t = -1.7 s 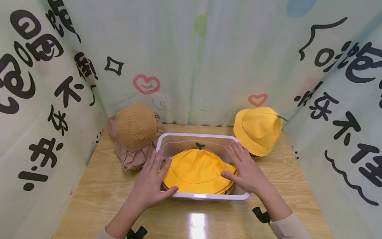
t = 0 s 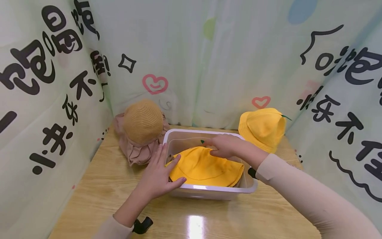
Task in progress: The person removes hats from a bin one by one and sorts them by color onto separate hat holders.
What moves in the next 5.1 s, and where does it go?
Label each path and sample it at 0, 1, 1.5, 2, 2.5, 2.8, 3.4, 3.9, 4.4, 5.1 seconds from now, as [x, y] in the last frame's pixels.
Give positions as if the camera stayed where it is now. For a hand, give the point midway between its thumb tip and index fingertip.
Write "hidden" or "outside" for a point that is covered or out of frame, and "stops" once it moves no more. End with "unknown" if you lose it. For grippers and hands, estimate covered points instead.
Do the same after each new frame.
yellow bucket hat with green sprout: [204, 169] [204, 169] [206, 169] [207, 163] [210, 153] [211, 149] [223, 134] [239, 126] [253, 114] [276, 102]
right hand: [210, 149] [207, 150] [213, 155] [213, 144] [219, 136] [223, 132] [235, 119] [249, 109] [269, 95] [296, 78]

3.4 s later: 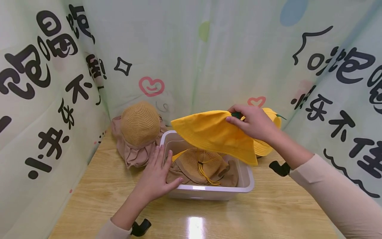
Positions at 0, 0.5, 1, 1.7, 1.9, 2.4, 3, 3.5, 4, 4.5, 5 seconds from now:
yellow bucket hat with green sprout: [218, 134] [233, 126] [246, 114] [269, 101] [278, 96] [296, 91] [312, 86] [299, 96] [283, 96] [292, 102] [286, 107]
right hand: [231, 119] [243, 109] [262, 95] [288, 78] [300, 72] [329, 64] [349, 59] [331, 70] [311, 72] [314, 89] [307, 95]

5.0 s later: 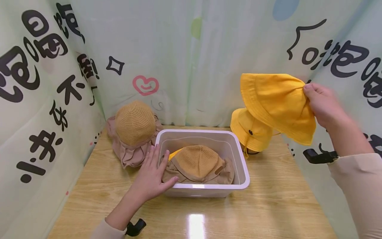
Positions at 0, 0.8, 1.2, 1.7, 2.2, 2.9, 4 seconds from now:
yellow bucket hat with green sprout: [279, 104] [277, 92] [262, 109] [263, 107] [264, 110] [264, 113] [267, 117]
left hand: [178, 163] [208, 151] [216, 148] [225, 142] [220, 143] [248, 118] [261, 118]
right hand: [301, 91] [308, 73] [282, 87] [280, 86] unknown

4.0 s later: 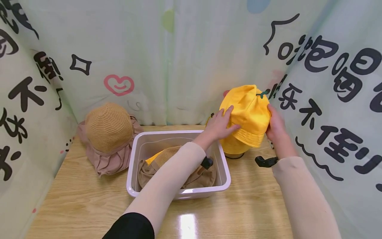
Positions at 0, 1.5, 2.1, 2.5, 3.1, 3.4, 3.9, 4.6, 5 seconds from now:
yellow bucket hat with green sprout: [246, 114] [242, 113] [247, 116] [245, 125] [238, 127] [236, 128] stops
left hand: [240, 116] [235, 122] [234, 119] [243, 118] [246, 121] [243, 123] [249, 122] [247, 121] [243, 122]

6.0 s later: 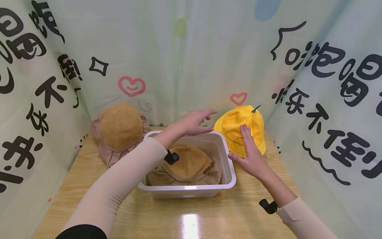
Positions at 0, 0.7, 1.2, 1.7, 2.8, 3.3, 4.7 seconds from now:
tan knit hat with fabric brim: [187, 166] [187, 166] [187, 166] [187, 166] [189, 167] [189, 166] [187, 157]
left hand: [220, 120] [207, 135] [202, 149] [199, 159] [198, 165] [197, 162] [200, 142]
right hand: [238, 139] [222, 163] unknown

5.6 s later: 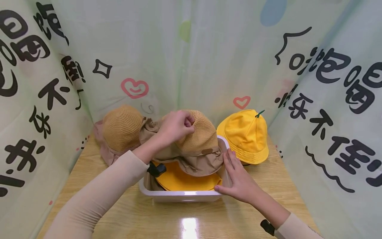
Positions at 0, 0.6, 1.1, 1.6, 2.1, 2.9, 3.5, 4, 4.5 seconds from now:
tan knit hat with fabric brim: [189, 142] [184, 132] [186, 127] [176, 117] [166, 109] [141, 95] [131, 104] [125, 107] [123, 111]
left hand: [197, 125] [191, 117] [187, 107] [173, 98] [161, 90] [135, 79] [125, 88] [118, 92] [115, 95]

